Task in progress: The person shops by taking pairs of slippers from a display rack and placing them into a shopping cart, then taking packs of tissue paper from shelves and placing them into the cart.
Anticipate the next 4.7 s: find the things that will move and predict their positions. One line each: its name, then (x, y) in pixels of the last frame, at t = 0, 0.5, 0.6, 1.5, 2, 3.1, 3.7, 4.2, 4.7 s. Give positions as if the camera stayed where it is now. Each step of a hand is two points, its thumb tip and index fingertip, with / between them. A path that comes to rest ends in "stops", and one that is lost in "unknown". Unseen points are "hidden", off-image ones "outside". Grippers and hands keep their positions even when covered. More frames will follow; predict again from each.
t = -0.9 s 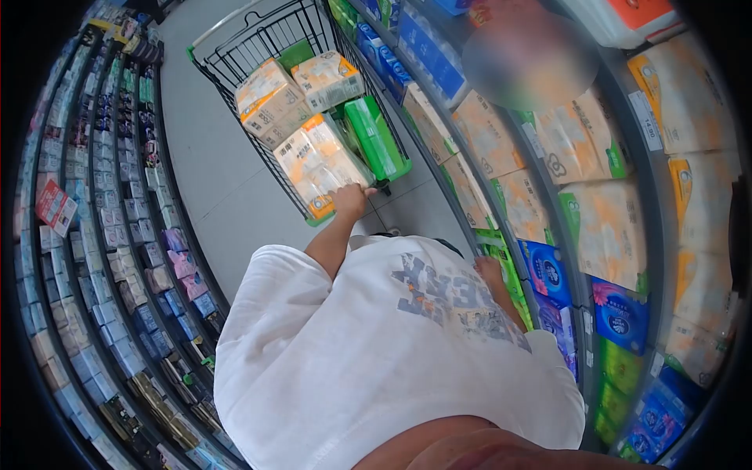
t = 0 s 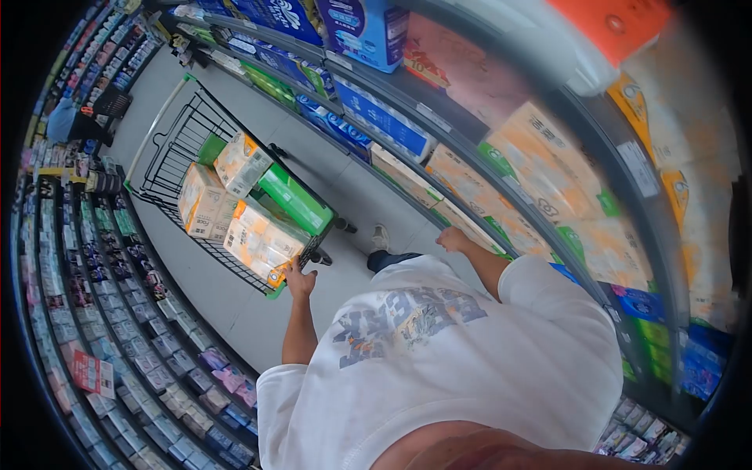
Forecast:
black wire shopping cart with green trim: (235, 188) (221, 176) (220, 180) (211, 171) (224, 184) (242, 200) stops
orange and white tissue pack with green edge: (546, 162) (546, 162) (546, 162) (546, 162) (546, 162) (560, 175) (549, 230) (339, 224) (264, 254)
left hand: (313, 272)/(294, 256) (284, 246)/(277, 238) (278, 239)/(273, 235) (293, 214)/(289, 208) (312, 227)/(307, 221) (521, 154)/(526, 133) (489, 190)/(490, 161) (295, 239)/(290, 221) (254, 279)/(247, 276)
right hand: (436, 246)/(441, 244) (387, 196)/(391, 196) (388, 191)/(392, 194) (376, 240)/(382, 243) (427, 283)/(430, 286) (571, 218)/(588, 214) (562, 257)/(582, 252) (395, 218)/(405, 203) (292, 243)/(287, 210)

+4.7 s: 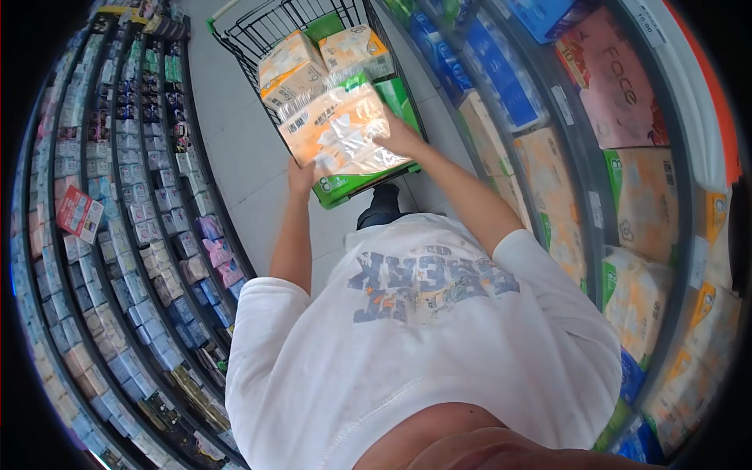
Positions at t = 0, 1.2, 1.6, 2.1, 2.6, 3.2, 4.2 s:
orange and white tissue pack with green edge: (343, 139) (469, 233) (469, 233) (469, 233) (469, 233) hidden hidden
orange and white tissue pack with green edge: (635, 301) (635, 301) (632, 310) (611, 325) (516, 184) (336, 133) (343, 132)
left hand: (312, 161)/(304, 154) (542, 157)/(557, 137) (638, 315)/(651, 291) (611, 312)/(641, 283) (472, 197)/(465, 162) (293, 153)/(296, 153) (298, 171)/(315, 169)
right hand: (377, 141)/(386, 107) (574, 333)/(573, 330) (629, 343)/(635, 348) (602, 339)/(608, 336) (548, 226)/(551, 214) (385, 134)/(394, 120) (408, 163)/(416, 161)

